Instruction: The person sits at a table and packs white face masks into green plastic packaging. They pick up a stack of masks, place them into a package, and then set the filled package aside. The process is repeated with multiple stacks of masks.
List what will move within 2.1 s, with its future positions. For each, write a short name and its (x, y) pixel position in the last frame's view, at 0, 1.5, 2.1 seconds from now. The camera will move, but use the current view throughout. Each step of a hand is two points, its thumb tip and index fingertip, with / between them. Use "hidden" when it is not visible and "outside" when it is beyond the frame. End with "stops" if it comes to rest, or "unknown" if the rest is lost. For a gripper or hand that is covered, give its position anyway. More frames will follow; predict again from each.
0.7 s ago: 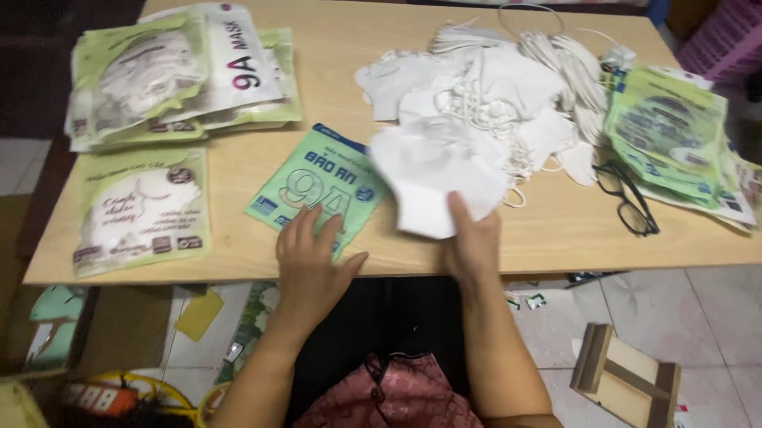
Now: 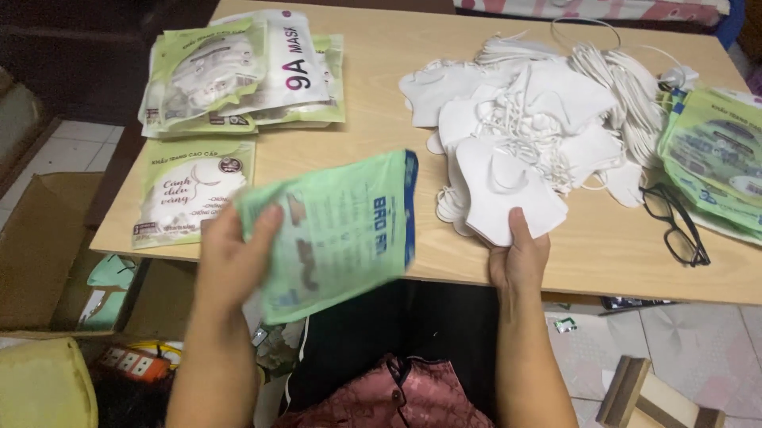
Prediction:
green plastic mask package: (330, 235) (336, 207) (353, 205)
stack of white face masks: (507, 194) (429, 240) (408, 257)
left hand: (282, 215)/(282, 204) (369, 218)/(369, 213) (379, 223)/(384, 214)
right hand: (517, 209)/(531, 201) (450, 253)/(457, 239) (414, 251)/(414, 247)

